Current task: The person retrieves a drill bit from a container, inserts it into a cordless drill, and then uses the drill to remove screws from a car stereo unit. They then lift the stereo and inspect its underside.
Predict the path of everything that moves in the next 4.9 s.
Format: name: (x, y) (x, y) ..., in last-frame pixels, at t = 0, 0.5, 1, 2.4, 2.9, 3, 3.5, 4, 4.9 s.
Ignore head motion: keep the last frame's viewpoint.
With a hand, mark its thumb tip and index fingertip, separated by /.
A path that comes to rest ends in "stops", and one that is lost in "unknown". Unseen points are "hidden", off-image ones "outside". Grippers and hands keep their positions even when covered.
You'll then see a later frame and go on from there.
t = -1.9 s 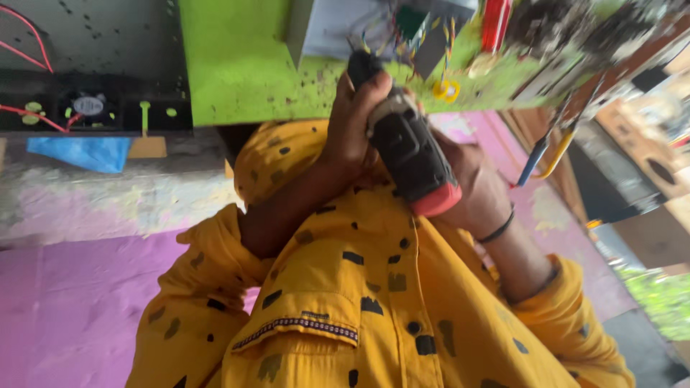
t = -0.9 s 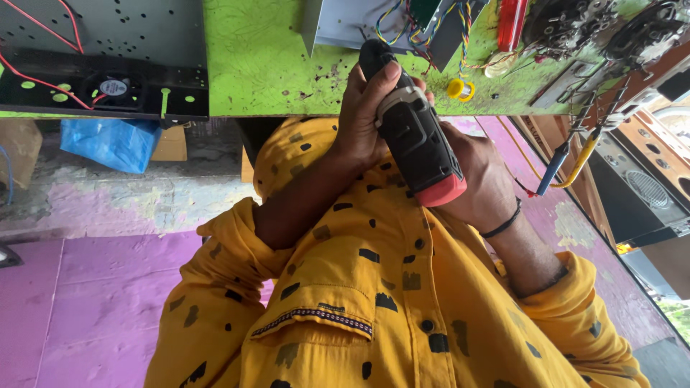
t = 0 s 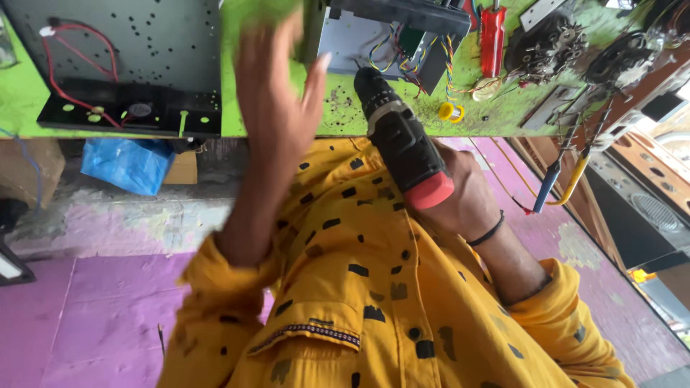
black and red cordless drill: (402, 142) (403, 167) (399, 171) (405, 175) (402, 178) (402, 178) (403, 178) (405, 177) (391, 147)
car stereo unit with black faceplate and grey metal case: (390, 38) (387, 61) (392, 59) (384, 62) stops
left hand: (333, 63)/(309, 35) (346, 111)/(347, 34) (363, 119)/(345, 43) (369, 130)/(379, 105) (373, 129)/(383, 109) (373, 128)/(384, 108) (373, 127)/(384, 106) (378, 130)/(384, 108) (438, 243)/(431, 198)
right hand: (408, 178)/(412, 157) (401, 209)/(405, 189) (401, 202)/(409, 189) (402, 204)/(414, 178) (401, 209)/(409, 182) (403, 208)/(412, 178) (405, 210)/(414, 184) (404, 212)/(412, 186) (422, 223)/(428, 205)

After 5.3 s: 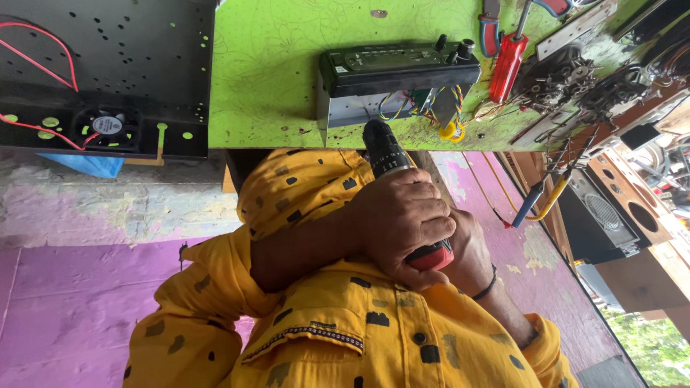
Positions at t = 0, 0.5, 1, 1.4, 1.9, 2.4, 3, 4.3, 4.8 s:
left hand: (443, 281)/(437, 232) (442, 280)/(437, 231) (433, 276)/(443, 225) (436, 277)/(446, 222) (438, 273)/(448, 221) stops

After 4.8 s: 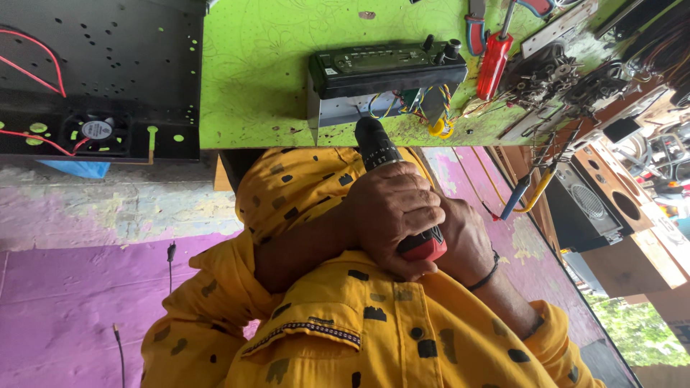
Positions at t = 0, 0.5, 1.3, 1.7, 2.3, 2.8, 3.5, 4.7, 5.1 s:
black and red cordless drill: (383, 160) (381, 161) (382, 161) (381, 162) (381, 161) (381, 162) (381, 162) (431, 164) (458, 202)
car stereo unit with black faceplate and grey metal case: (385, 84) (385, 84) (385, 84) (385, 84) (385, 84) (385, 84) (385, 84) (396, 106) (427, 125)
left hand: (432, 269)/(440, 214) (430, 269)/(438, 215) (430, 271)/(437, 216) (428, 270)/(435, 218) (428, 270)/(435, 216) (426, 272)/(434, 218) (424, 273)/(432, 219) (358, 116)/(347, 101) (386, 145)/(382, 112)
right hand: (410, 232)/(419, 209) (409, 231)/(419, 209) (409, 232)/(419, 212) (407, 233)/(418, 212) (406, 233)/(417, 211) (404, 233)/(418, 211) (405, 234)/(416, 208) (418, 210)/(416, 187) (442, 251)/(434, 235)

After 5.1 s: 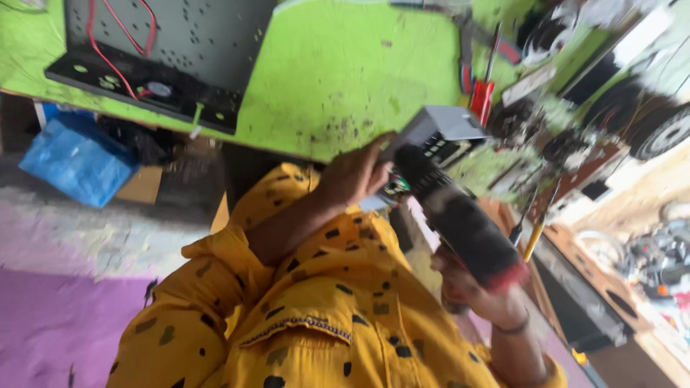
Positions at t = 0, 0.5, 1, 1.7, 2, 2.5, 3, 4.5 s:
black and red cordless drill: (458, 221) (464, 207) (381, 215) (390, 190) (393, 178) (399, 172) (392, 176) (378, 161)
car stereo unit with black faceplate and grey metal case: (429, 145) (491, 120) (431, 178) (443, 117) (443, 101) (442, 94) (439, 84) (422, 67)
left hand: (392, 164)/(390, 131) (409, 117)/(424, 100) (371, 165)/(368, 183) (375, 107)/(371, 109) (379, 99)/(377, 96) (384, 97)/(384, 98) (384, 92)/(384, 82) (382, 91)/(377, 54)
right hand: (445, 272)/(436, 256) (413, 214)/(436, 192) (349, 217)/(355, 217) (351, 194)/(357, 188) (357, 184)/(363, 174) (364, 180)/(369, 172) (360, 179)/(364, 175) (346, 174)/(362, 160)

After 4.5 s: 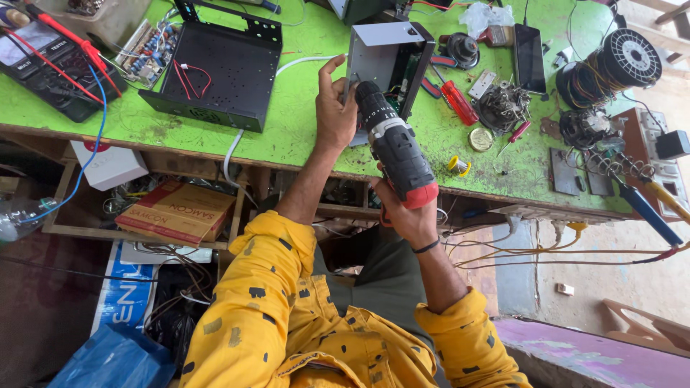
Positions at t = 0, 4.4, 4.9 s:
black and red cordless drill: (396, 148) (412, 180) (417, 181)
right hand: (374, 183)/(383, 162) (375, 190)/(376, 175) (382, 192)/(382, 178)

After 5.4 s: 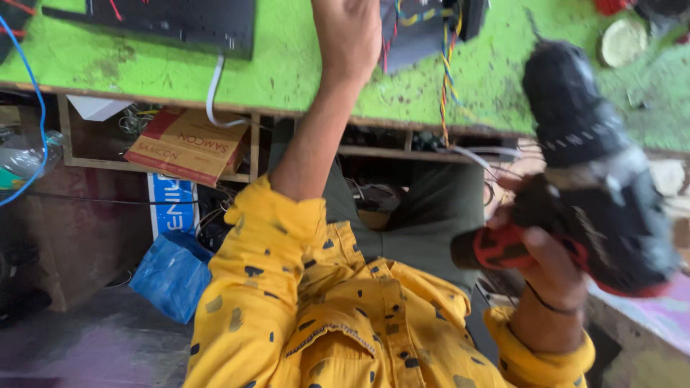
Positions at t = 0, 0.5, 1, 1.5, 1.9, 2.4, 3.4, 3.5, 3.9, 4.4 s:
black and red cordless drill: (593, 194) (660, 146) (541, 269) (509, 212) (490, 228) (480, 221) (447, 203) (447, 205) (462, 189) (454, 196)
car stereo unit with black faceplate and grey metal case: (426, 27) (392, 39) (398, 68) (409, 0) outside outside (449, 39) (450, 42) (471, 62) (475, 58)
left hand: outside (378, 78)/(366, 67) (387, 118)/(348, 70) outside outside (388, 2)/outside (404, 75)/(380, 14) (405, 77)/(381, 15) (424, 106)/(399, 43) (399, 89)/(399, 30)
right hand: (535, 233)/(541, 183) (625, 214)/(601, 154) (489, 283)/(483, 237) (467, 242)/(471, 198) (450, 259)/(454, 220) (430, 242)/(443, 216) (421, 227)/(433, 203) (421, 227)/(434, 201) (429, 216)/(439, 191) (421, 226)/(427, 209)

